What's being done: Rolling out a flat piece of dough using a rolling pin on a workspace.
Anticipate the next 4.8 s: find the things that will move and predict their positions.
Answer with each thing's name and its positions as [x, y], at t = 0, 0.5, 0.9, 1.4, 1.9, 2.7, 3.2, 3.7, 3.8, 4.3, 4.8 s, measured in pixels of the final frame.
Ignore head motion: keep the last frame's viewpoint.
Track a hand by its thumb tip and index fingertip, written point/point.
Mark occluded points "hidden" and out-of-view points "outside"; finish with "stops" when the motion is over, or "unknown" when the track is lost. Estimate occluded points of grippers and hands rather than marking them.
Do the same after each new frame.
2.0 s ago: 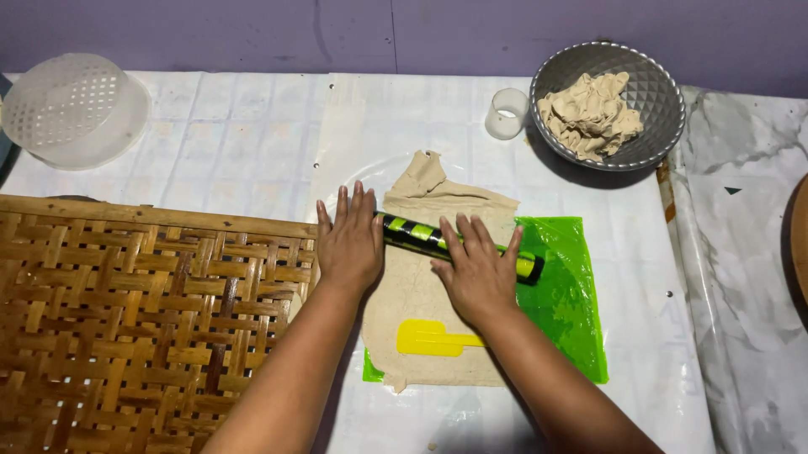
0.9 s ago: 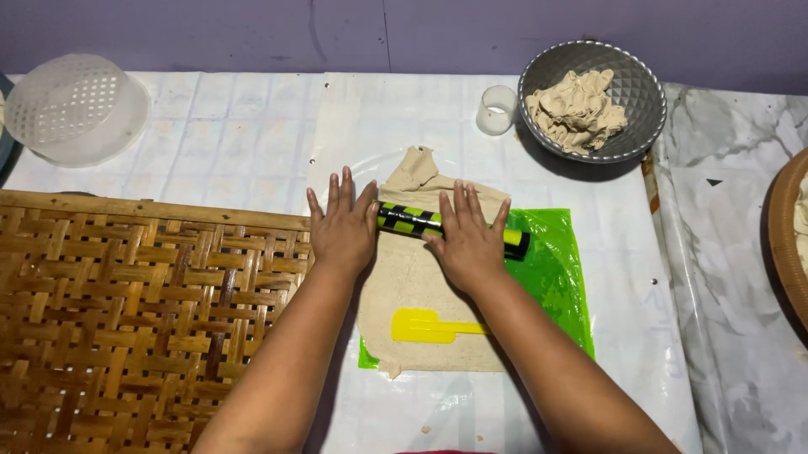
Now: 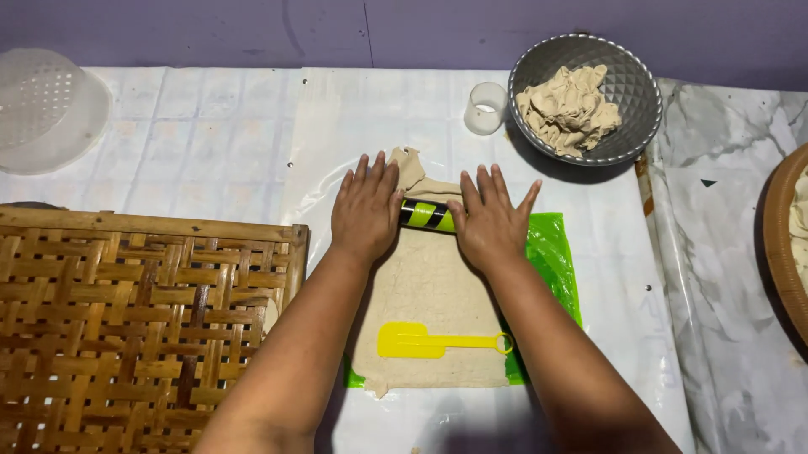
green and black striped rolling pin: [436, 217] [439, 205] [432, 239] [428, 280] [430, 275] [426, 285] [426, 285] [426, 285] [426, 285] [431, 291] [437, 267]
yellow plastic spatula: [434, 340] [434, 340] [447, 376] [417, 204] [505, 209] [690, 325] [730, 349] [762, 380] stops
long strip of dough: [422, 179] [422, 179] [422, 179] [422, 179] [422, 179] [445, 177] [593, 282] [568, 320] [570, 323] [545, 315] [526, 313]
left hand: [401, 192]/[393, 162] [406, 177]/[392, 148] [400, 249]/[395, 212] [410, 300]/[403, 260] [405, 264]/[392, 234] [418, 171]/[420, 157] [552, 229]/[577, 206] [525, 330]/[560, 312] [511, 335]/[556, 310] [433, 303]/[433, 261] [429, 276]/[419, 236]
right hand: [451, 203]/[465, 173] [425, 351]/[445, 323] [440, 386]/[445, 366] [404, 212]/[408, 204] [491, 215]/[497, 213] [688, 327]/[695, 319] [717, 353]/[723, 332] [655, 354]/[658, 330] [620, 360]/[615, 336] [522, 339]/[551, 261] [517, 311]/[530, 291]

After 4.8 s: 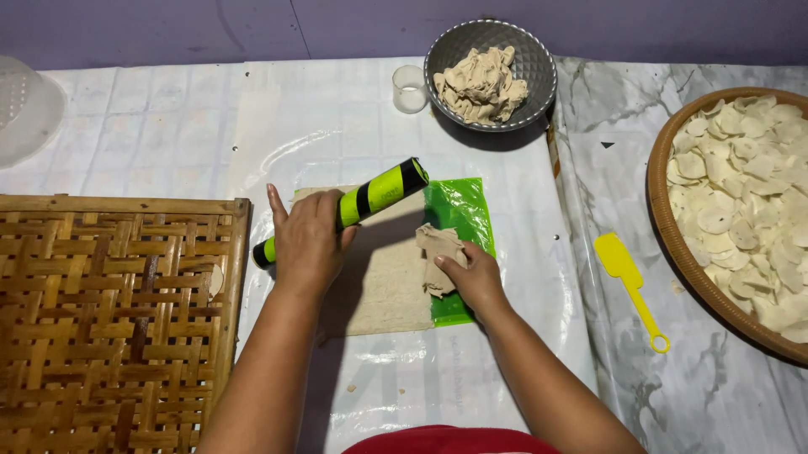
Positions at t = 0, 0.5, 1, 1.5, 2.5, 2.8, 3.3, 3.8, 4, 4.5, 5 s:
green and black striped rolling pin: [345, 211] [387, 265] [422, 273] [424, 248] [426, 255] [423, 240] [423, 271] [431, 279] [431, 292] [433, 326] [424, 214]
left hand: [352, 231]/[338, 196] [410, 278]/[407, 237] [395, 260]/[384, 234] [389, 208]/[374, 179] [381, 221]/[371, 193] [378, 189]/[361, 163] [378, 253]/[370, 221] [387, 237]/[368, 197] [386, 259]/[374, 217] [400, 335]/[391, 298] [378, 223]/[388, 194]
right hand: [439, 264]/[453, 248] [450, 274]/[457, 221] [454, 268]/[475, 233] [447, 208]/[466, 176] [451, 224]/[466, 190] [445, 194]/[466, 163] [452, 257]/[479, 224] [464, 221]/[482, 192] [465, 242]/[479, 213] [465, 334]/[481, 287] [473, 238]/[460, 196]

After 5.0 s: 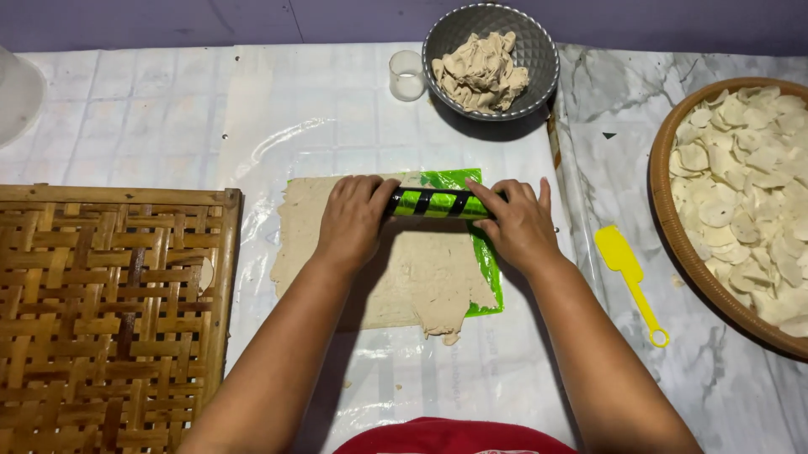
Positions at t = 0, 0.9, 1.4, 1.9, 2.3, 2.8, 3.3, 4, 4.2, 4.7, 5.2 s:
green and black striped rolling pin: [432, 203] [429, 222] [425, 209] [427, 248] [426, 213] [425, 187] [428, 208] [425, 221] [426, 207] [428, 170] [431, 157]
left hand: [381, 211]/[392, 181] [395, 238]/[392, 197] [387, 180]/[379, 160] [385, 273]/[374, 234] [388, 194]/[377, 170] [385, 136]/[370, 112] [385, 183]/[376, 154] [392, 241]/[387, 211] [399, 216]/[388, 181] [398, 134]/[384, 116] [382, 105]/[375, 86]
right hand: [481, 228]/[469, 184] [465, 237]/[480, 190] [464, 171]/[479, 148] [460, 280]/[488, 236] [462, 192]/[479, 170] [464, 130]/[479, 130] [495, 137]/[522, 133] [463, 243]/[479, 214] [452, 226]/[478, 191] [460, 131]/[471, 145] [470, 188]/[472, 156]

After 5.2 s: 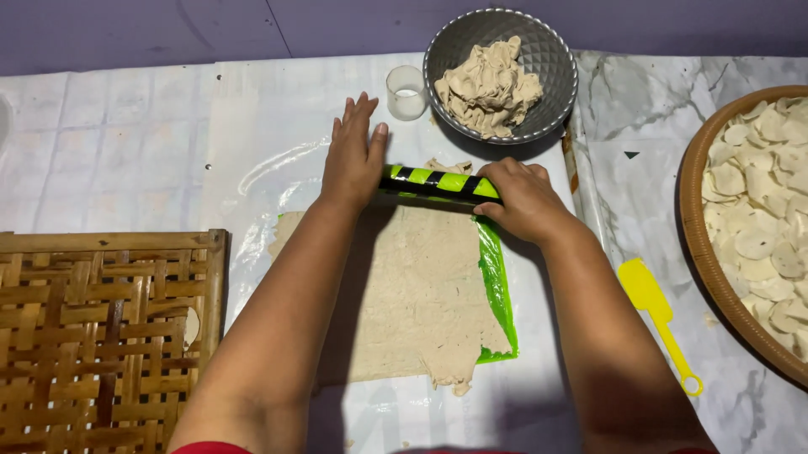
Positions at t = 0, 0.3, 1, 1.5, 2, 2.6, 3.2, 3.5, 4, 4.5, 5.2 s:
green and black striped rolling pin: [436, 184] [437, 275] [439, 328] [447, 376] [440, 333] [442, 360] [357, 262] [354, 268] [354, 268] [354, 268] [333, 256]
yellow plastic spatula: [658, 318] [658, 318] [658, 318] [658, 318] [658, 318] [656, 322] [528, 356] [460, 374] [565, 370] [610, 374] [497, 207]
small dough scrap: [451, 380] [451, 380] [451, 380] [451, 380] [451, 380] [451, 380] [451, 380] [451, 380] [458, 374] [474, 320] [469, 317]
left hand: [381, 128]/[373, 104] [394, 207]/[369, 169] [388, 310]/[383, 273] [381, 399]/[384, 357] [398, 357]/[391, 311] [394, 385]/[403, 348] [339, 310]/[313, 274] [394, 384]/[394, 372] [462, 408]/[453, 386] [472, 325]/[466, 316] [350, 266]/[328, 227]
right hand: [479, 216]/[481, 180] [491, 300]/[492, 263] [474, 316]/[486, 276] [496, 397]/[494, 356] [486, 338]/[483, 302] [632, 337]/[658, 306] [538, 363]/[536, 351] [476, 372]/[469, 367] [577, 375]/[572, 365] [613, 380]/[613, 367] [499, 213]/[495, 209]

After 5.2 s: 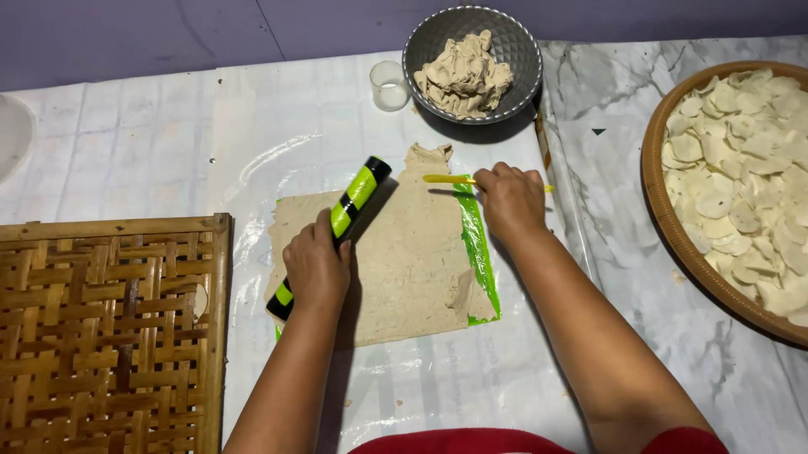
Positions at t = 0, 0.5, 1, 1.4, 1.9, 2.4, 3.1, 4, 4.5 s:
green and black striped rolling pin: [331, 236] [324, 239] [324, 240] [324, 240] [324, 240] [324, 240] [412, 255] [455, 225] [466, 244]
yellow plastic spatula: [477, 180] [467, 164] [581, 237] [658, 306] [646, 309] [660, 309] [666, 320] stops
crumpled dough scrap: [428, 159] [428, 159] [440, 155] [418, 147] [471, 242] [481, 242] [475, 259] hidden hidden
left hand: [346, 246]/[325, 209] [356, 231]/[317, 205] [430, 163]/[437, 131] [409, 161]/[407, 145] [481, 253]/[455, 224] [478, 254]/[466, 209] [391, 288]/[378, 252] [424, 191]/[416, 163] [424, 231]/[410, 200]
right hand: [481, 190]/[478, 187] [470, 174]/[467, 176] [580, 245]/[581, 235] [654, 311]/[659, 307] [644, 318]/[648, 311] [650, 314]/[667, 292] [527, 303]/[534, 241] [479, 194]/[483, 167] [501, 256]/[515, 227]

